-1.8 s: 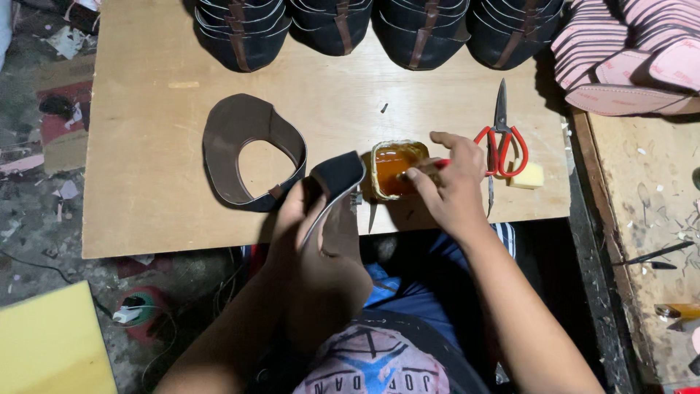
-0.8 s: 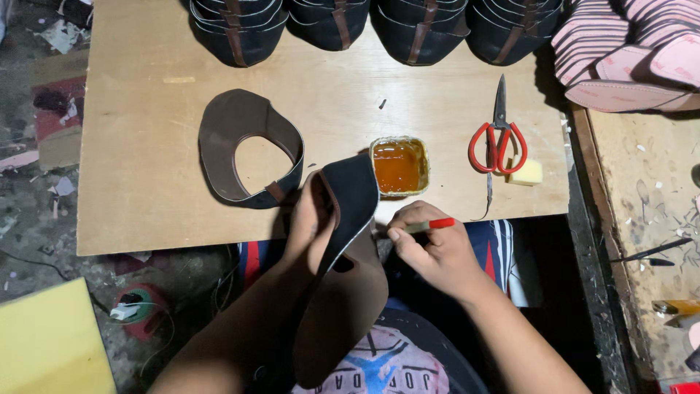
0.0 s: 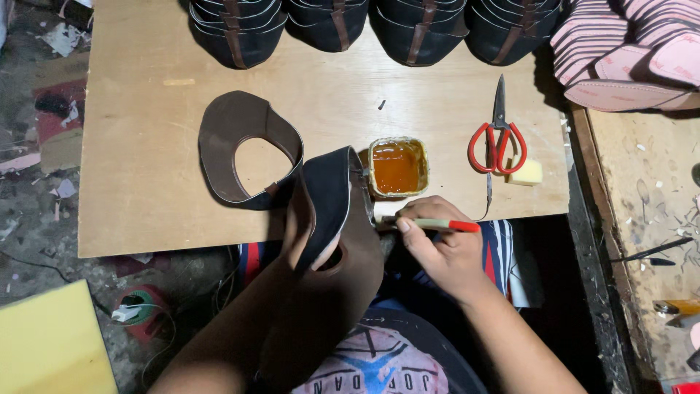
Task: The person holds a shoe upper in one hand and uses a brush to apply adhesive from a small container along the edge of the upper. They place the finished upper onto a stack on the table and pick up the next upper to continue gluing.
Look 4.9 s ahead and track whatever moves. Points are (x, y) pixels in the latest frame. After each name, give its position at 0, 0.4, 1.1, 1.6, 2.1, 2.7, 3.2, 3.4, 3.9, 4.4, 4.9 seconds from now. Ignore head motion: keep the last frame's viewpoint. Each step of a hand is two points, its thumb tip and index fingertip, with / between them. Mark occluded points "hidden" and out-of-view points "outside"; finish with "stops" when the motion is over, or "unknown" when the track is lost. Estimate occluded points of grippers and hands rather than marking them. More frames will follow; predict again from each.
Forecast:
black shoe upper with brown lining: (328, 257) (326, 257) (337, 249) (328, 257) (326, 255) (337, 242) (343, 243) (357, 235) (323, 220) (322, 222) (290, 222)
glue brush with red-tipped handle: (427, 223) (432, 224) (441, 223) (432, 220) (425, 165) (454, 204) (459, 202) (454, 186) (454, 223) (466, 222) (434, 163)
left hand: (338, 187)/(335, 169) (348, 194)/(348, 177) (354, 229)/(353, 192) (358, 235)/(360, 201) (346, 260)/(349, 199) (365, 238)/(371, 187) (370, 246)/(381, 190) (372, 238)/(380, 185) (358, 211)/(357, 174) (362, 214)/(361, 187) (325, 221)/(331, 205)
right hand: (404, 226)/(405, 221) (408, 224)/(410, 213) (413, 222)/(412, 213) (409, 223)/(413, 214) (406, 168)/(424, 142) (438, 209)/(435, 195) (435, 201)/(434, 194) (431, 190)/(429, 183) (432, 224)/(430, 218) (445, 221)/(440, 215) (420, 168)/(426, 155)

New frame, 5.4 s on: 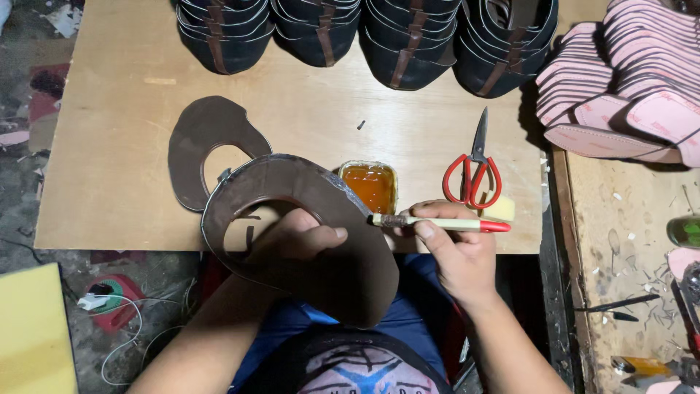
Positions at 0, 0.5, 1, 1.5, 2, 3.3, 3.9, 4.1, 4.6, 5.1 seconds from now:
black shoe upper with brown lining: (302, 238) (299, 236) (282, 275) (274, 283) (289, 288) (303, 297) (299, 295) (303, 293) stops
glue brush with red-tipped handle: (440, 223) (450, 239) (446, 237) (449, 245) (419, 198) (422, 205) (428, 208) (432, 210) (433, 217) (446, 232)
left hand: (338, 235)/(355, 229) (340, 235)/(357, 230) (335, 276)/(344, 268) (323, 295)/(336, 278) (281, 225)/(286, 179) (327, 256)/(355, 252) (321, 253)/(352, 232) (324, 255)/(354, 233) (324, 249)/(350, 241) (323, 255)/(343, 250)
right hand: (425, 231)/(423, 218) (423, 241)/(425, 236) (429, 241)/(427, 230) (422, 243)/(422, 236) (403, 203)/(402, 194) (399, 209)/(400, 198) (404, 214)/(404, 207) (410, 212)/(412, 205) (408, 217)/(411, 212) (423, 232)/(421, 222)

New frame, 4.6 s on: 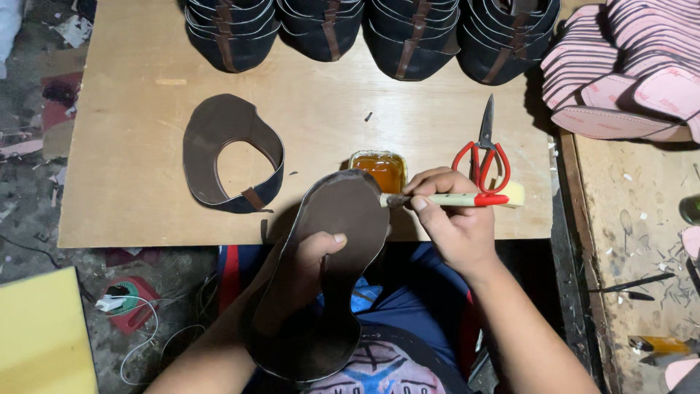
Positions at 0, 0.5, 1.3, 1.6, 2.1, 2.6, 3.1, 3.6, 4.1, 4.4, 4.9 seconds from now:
black shoe upper with brown lining: (317, 274) (317, 275) (325, 284) (327, 286) (323, 281) (327, 271) (320, 251) (285, 237) (301, 229) (310, 234) (311, 232)
glue brush with red-tipped handle: (444, 200) (457, 216) (424, 227) (425, 224) (436, 247) (419, 241) (414, 213) (418, 186) (424, 219) (424, 224) (412, 264)
left hand: (338, 236)/(363, 229) (337, 242)/(356, 237) (352, 269)/(363, 250) (352, 272)/(364, 253) (350, 278)/(361, 271) (351, 260)/(359, 251) (336, 244)/(340, 231) (315, 231)/(329, 230) (346, 233)/(358, 211) (348, 235)/(352, 217) (338, 221)/(324, 231)
right hand: (420, 202)/(422, 196) (434, 216)/(431, 207) (402, 227)/(402, 217) (403, 224)/(402, 214) (417, 250)/(413, 238) (397, 242)/(399, 229) (395, 217)/(397, 199) (405, 190)/(407, 173) (403, 221)/(404, 208) (403, 228)/(402, 214) (384, 261)/(385, 254)

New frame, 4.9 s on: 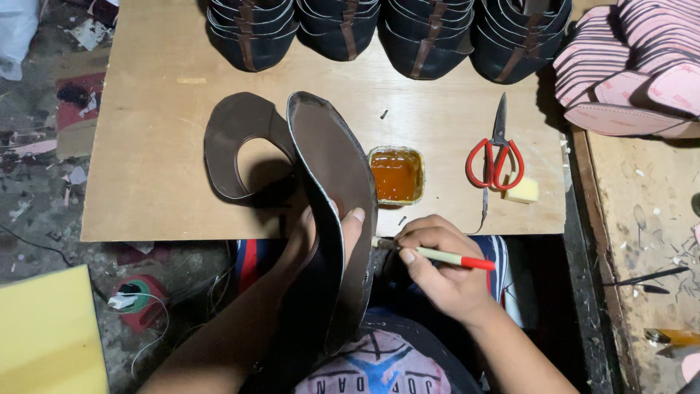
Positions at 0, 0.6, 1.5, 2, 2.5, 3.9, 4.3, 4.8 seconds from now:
black shoe upper with brown lining: (331, 224) (329, 222) (317, 212) (351, 235) (302, 208) outside outside outside
glue brush with red-tipped handle: (433, 254) (426, 265) (430, 279) (467, 178) (448, 187) stops
left hand: (358, 214)/(343, 224) (355, 206)/(343, 210) (344, 191)/(339, 206) (353, 214)/(345, 216) (318, 181)/(327, 184) (196, 191)/(162, 180) unknown
right hand: (405, 252)/(406, 245) (398, 267)/(399, 256) (393, 272)/(394, 262) (456, 175)/(460, 163) (448, 199)/(440, 203) (606, 17)/outside outside outside

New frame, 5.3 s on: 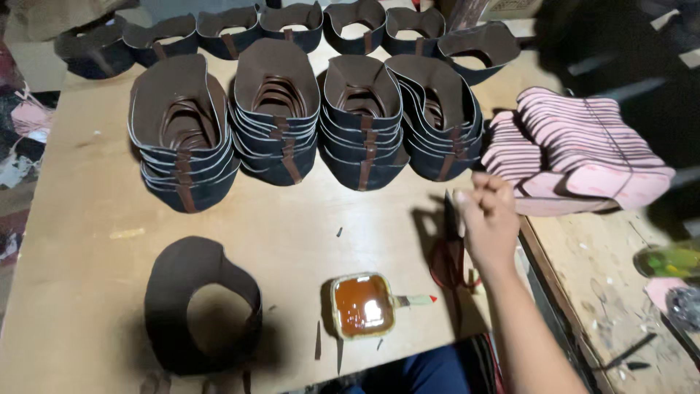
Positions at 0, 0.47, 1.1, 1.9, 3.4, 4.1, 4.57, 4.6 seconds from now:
black shoe upper with brown lining: (203, 305) (203, 305) (203, 305) (203, 303) (221, 334) (262, 373) (285, 377) (289, 377)
glue brush with red-tipped handle: (415, 300) (415, 300) (415, 300) (415, 300) (396, 295) (421, 332) (400, 354) (401, 354)
tied bundle of pink and brown insoles: (574, 153) (574, 153) (583, 172) (550, 251) stops
right hand: (463, 195)/(466, 200) (517, 258)/(552, 232) (555, 204)/(549, 164) (484, 287)/(497, 300) (387, 310)/(386, 295) (402, 349)/(402, 329) (374, 367)/(376, 353) (373, 367)/(375, 353)

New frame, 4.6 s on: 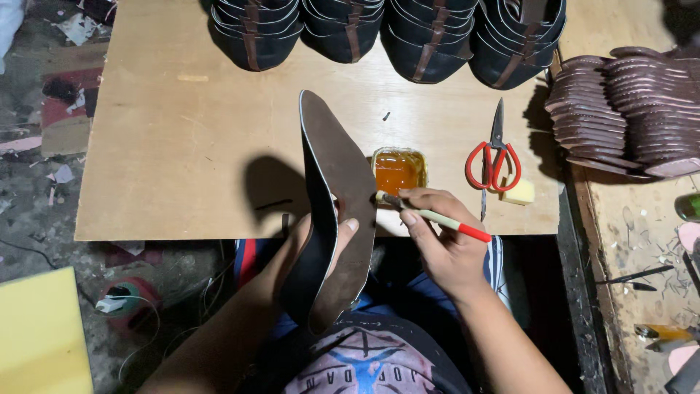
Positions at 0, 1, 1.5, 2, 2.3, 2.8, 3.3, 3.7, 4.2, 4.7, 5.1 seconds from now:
black shoe upper with brown lining: (331, 213) (318, 258) (354, 268) (355, 280) (363, 281) (347, 249) (284, 254) (349, 265) (370, 263) (347, 280) (368, 271)
glue brush with red-tipped handle: (434, 217) (422, 253) (409, 257) (420, 249) (414, 264) (425, 200) (433, 199) (418, 226) (418, 233) (412, 248) (418, 261)
left hand: (353, 224)/(346, 218) (344, 227)/(356, 223) (346, 229)/(350, 210) (351, 237)/(350, 205) (342, 225)/(351, 204) (327, 215)/(336, 200) (324, 211)/(326, 194) (346, 215)/(356, 201) (350, 218)/(354, 200) (340, 213)/(336, 184) (350, 215)/(344, 185)
right hand: (407, 220)/(412, 207) (392, 244)/(401, 233) (380, 251)/(387, 240) (392, 250)/(398, 233) (382, 249)/(391, 240) (406, 201)/(409, 189) (424, 201)/(429, 190) (399, 230)/(402, 220) (387, 239)/(387, 226) (391, 247)/(395, 236) (389, 257)/(390, 242)

